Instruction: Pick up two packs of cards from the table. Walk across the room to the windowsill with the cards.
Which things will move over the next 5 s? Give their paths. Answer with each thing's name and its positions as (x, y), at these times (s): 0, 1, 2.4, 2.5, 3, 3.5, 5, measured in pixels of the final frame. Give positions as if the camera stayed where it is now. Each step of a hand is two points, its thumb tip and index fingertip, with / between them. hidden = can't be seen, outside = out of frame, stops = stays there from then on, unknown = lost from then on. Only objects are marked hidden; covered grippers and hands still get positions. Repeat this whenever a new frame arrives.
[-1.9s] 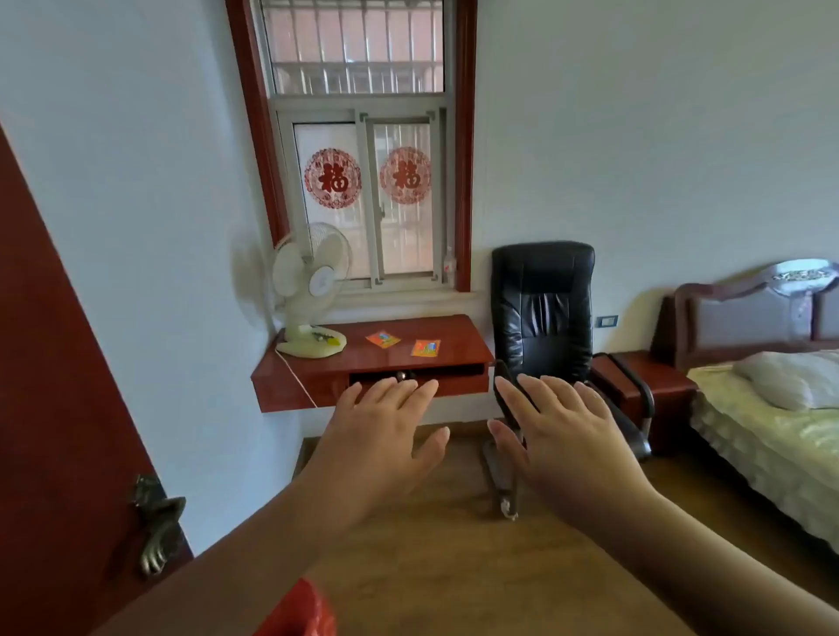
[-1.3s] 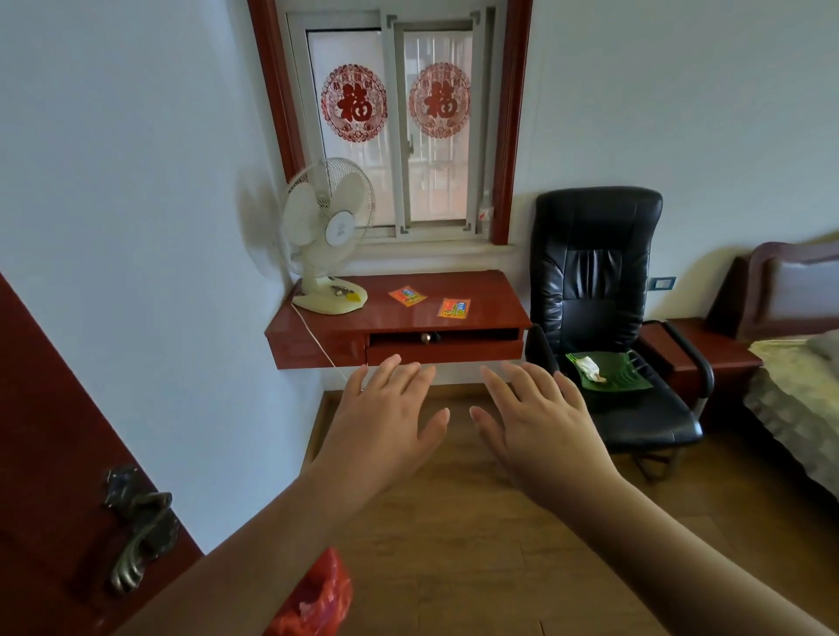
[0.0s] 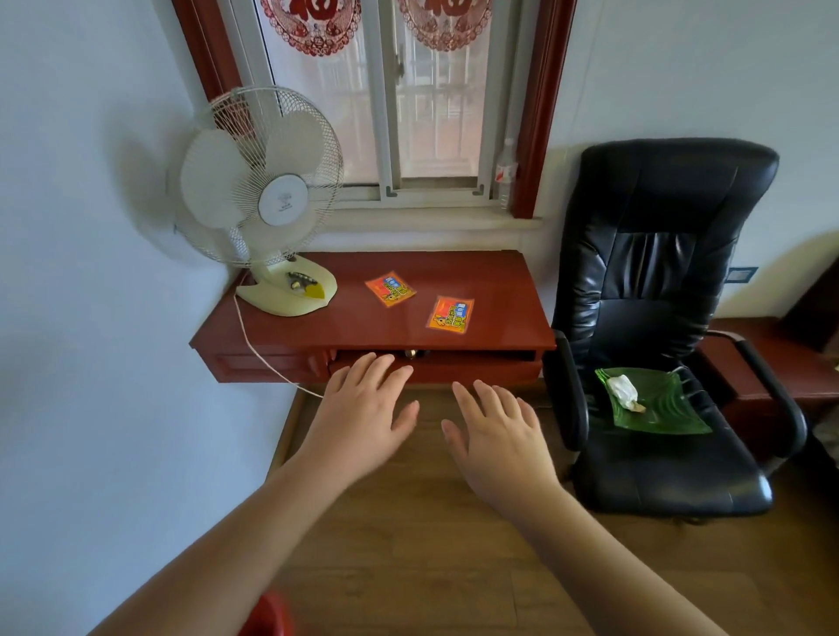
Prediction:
orange packet with cartoon print: (389, 288) (389, 288) (392, 292) (391, 293) (391, 295) (391, 290) (567, 354)
orange packet with cartoon print: (450, 313) (450, 313) (449, 313) (450, 315) (450, 321) (447, 313) (613, 427)
left hand: (413, 403)/(404, 373) (386, 289)/(383, 280) (391, 306)/(389, 305) (386, 302)/(383, 306) (398, 293)/(367, 295) (393, 289)/(379, 283) (573, 339)/(578, 345)
right hand: (447, 422)/(461, 396) (414, 298)/(427, 291) (445, 299)/(464, 294) (445, 301)/(468, 295) (445, 308)/(475, 313) (441, 302)/(450, 307) (618, 412)/(617, 409)

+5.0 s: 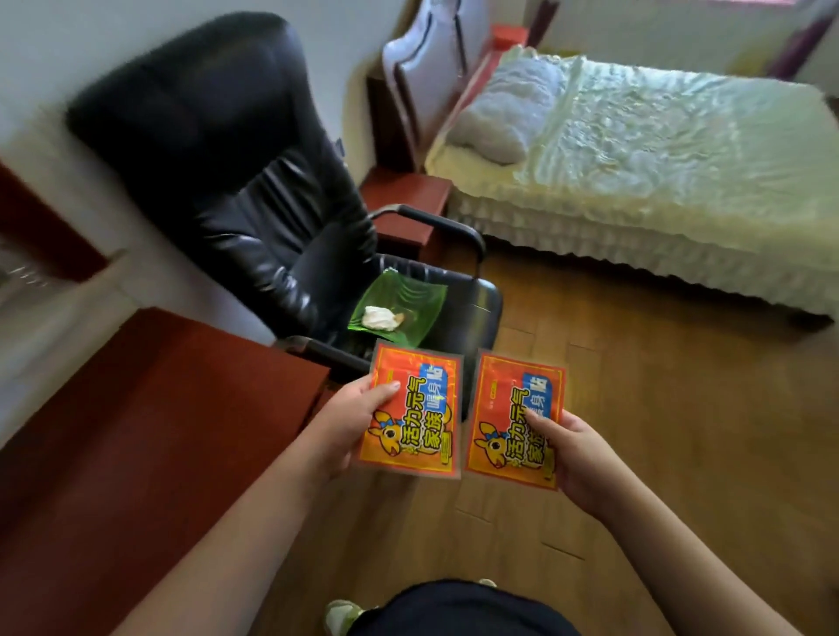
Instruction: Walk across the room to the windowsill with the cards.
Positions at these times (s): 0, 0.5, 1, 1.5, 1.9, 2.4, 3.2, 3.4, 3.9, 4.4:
orange packet with cartoon print: (414, 410) (569, 378) (628, 310) (713, 308) outside outside outside outside outside outside
orange packet with cartoon print: (516, 420) (680, 422) (727, 356) (804, 366) outside outside outside outside outside outside
left hand: (398, 387)/(409, 387) (567, 353)/(570, 355) (630, 283)/(632, 290) (722, 283)/(722, 292) outside outside outside outside outside outside
right hand: (523, 414)/(511, 407) (690, 417)/(672, 405) (738, 353)/(724, 342) (817, 362)/(804, 354) outside outside outside outside outside outside

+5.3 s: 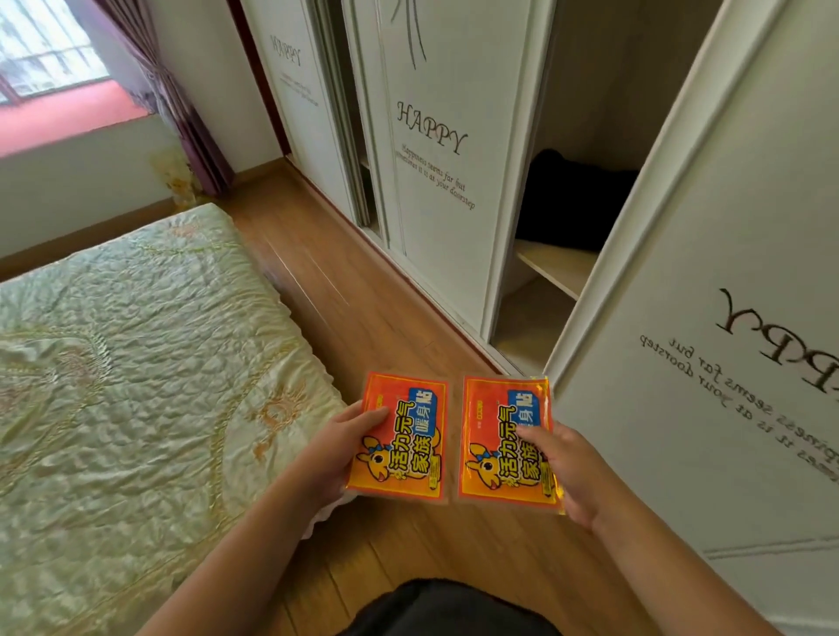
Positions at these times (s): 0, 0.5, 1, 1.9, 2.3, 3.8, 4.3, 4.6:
orange packet with cartoon print: (401, 435) (351, 316) (341, 241) (321, 167) (275, 145) (195, 81) (180, 72) (173, 63)
orange packet with cartoon print: (509, 441) (429, 312) (404, 238) (368, 156) (324, 135) (235, 72) (219, 67) (209, 62)
left hand: (390, 412)/(398, 407) (338, 300)/(347, 298) (330, 228)/(338, 228) (310, 158)/(314, 162) (263, 136)/(268, 140) (186, 74)/(190, 78) (172, 66)/(176, 71) (164, 57)/(168, 62)
right hand: (515, 426)/(503, 425) (432, 302)/(425, 303) (406, 230)/(400, 231) (368, 146)/(365, 153) (324, 127)/(322, 135) (234, 65)/(232, 72) (218, 61)/(217, 66) (207, 57)/(205, 61)

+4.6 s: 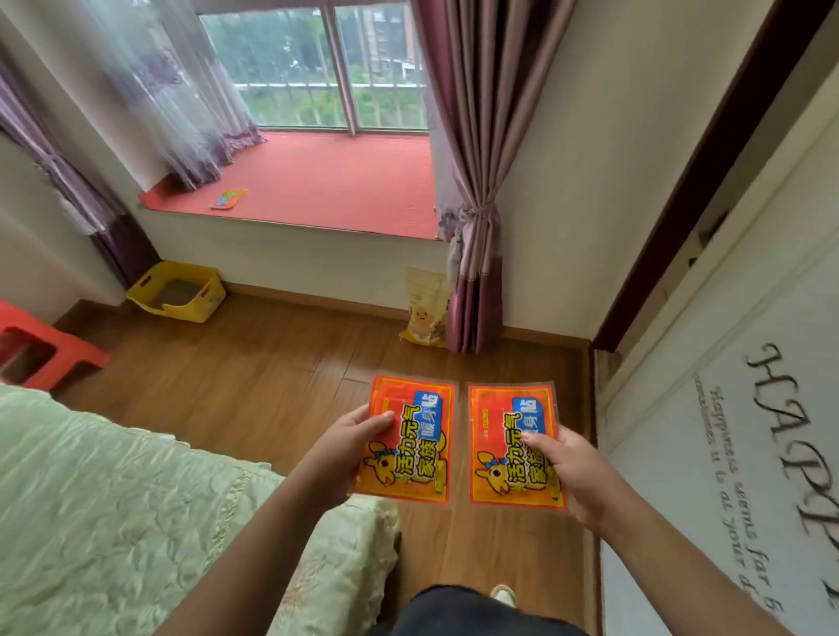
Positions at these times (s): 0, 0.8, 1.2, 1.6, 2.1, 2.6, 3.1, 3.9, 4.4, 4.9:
orange packet with cartoon print: (406, 439) (330, 291) (312, 252) (289, 219) (231, 224) (168, 215) (145, 197) (104, 175) (125, 161) (157, 146)
orange packet with cartoon print: (515, 446) (397, 279) (368, 239) (337, 199) (271, 198) (210, 192) (178, 170) (142, 157) (157, 147) (187, 140)
left hand: (395, 418)/(404, 413) (319, 277)/(327, 280) (300, 241)/(308, 243) (277, 210)/(282, 215) (217, 217)/(225, 221) (155, 209)/(162, 212) (132, 191)/(140, 195) (95, 169)/(104, 171) (119, 153)/(128, 157) (153, 139)/(161, 143)
right hand: (520, 434)/(511, 427) (398, 268)/(394, 269) (368, 229)/(363, 231) (336, 191)/(332, 195) (267, 190)/(264, 195) (207, 185)/(206, 190) (175, 162)/(174, 166) (140, 152)/(140, 155) (157, 142)/(158, 144) (188, 135)/(189, 138)

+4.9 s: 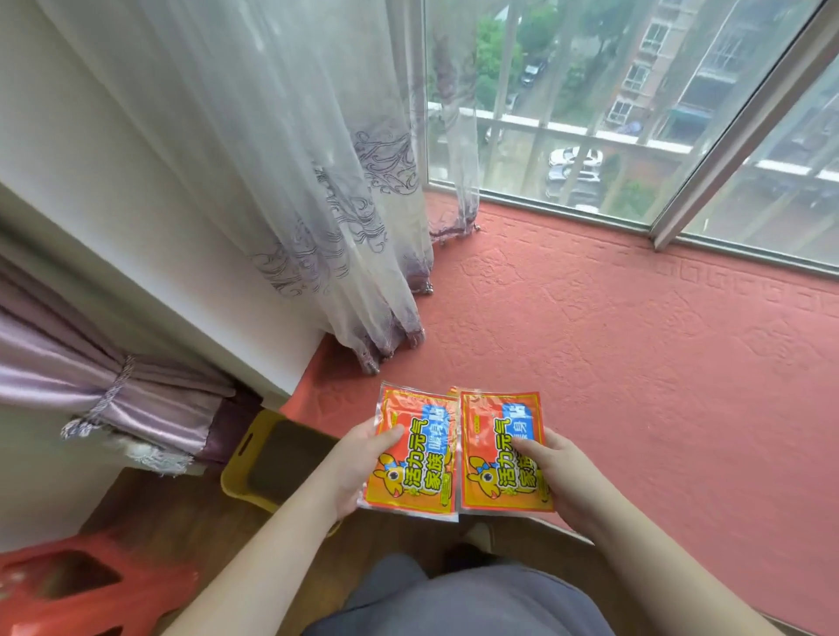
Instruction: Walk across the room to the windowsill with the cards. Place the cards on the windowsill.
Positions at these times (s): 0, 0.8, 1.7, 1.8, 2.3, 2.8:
orange packet with cartoon print: (413, 452) (458, 412) hidden hidden hidden hidden
orange packet with cartoon print: (505, 451) (478, 425) (464, 426) stops
left hand: (402, 429)/(413, 426) (468, 395)/(471, 400) (442, 402)/(446, 411) (442, 401)/(444, 409) (446, 403)/(444, 405) (439, 411)/(438, 407)
right hand: (509, 439)/(499, 431) (487, 419)/(494, 419) (490, 428)/(487, 428) stops

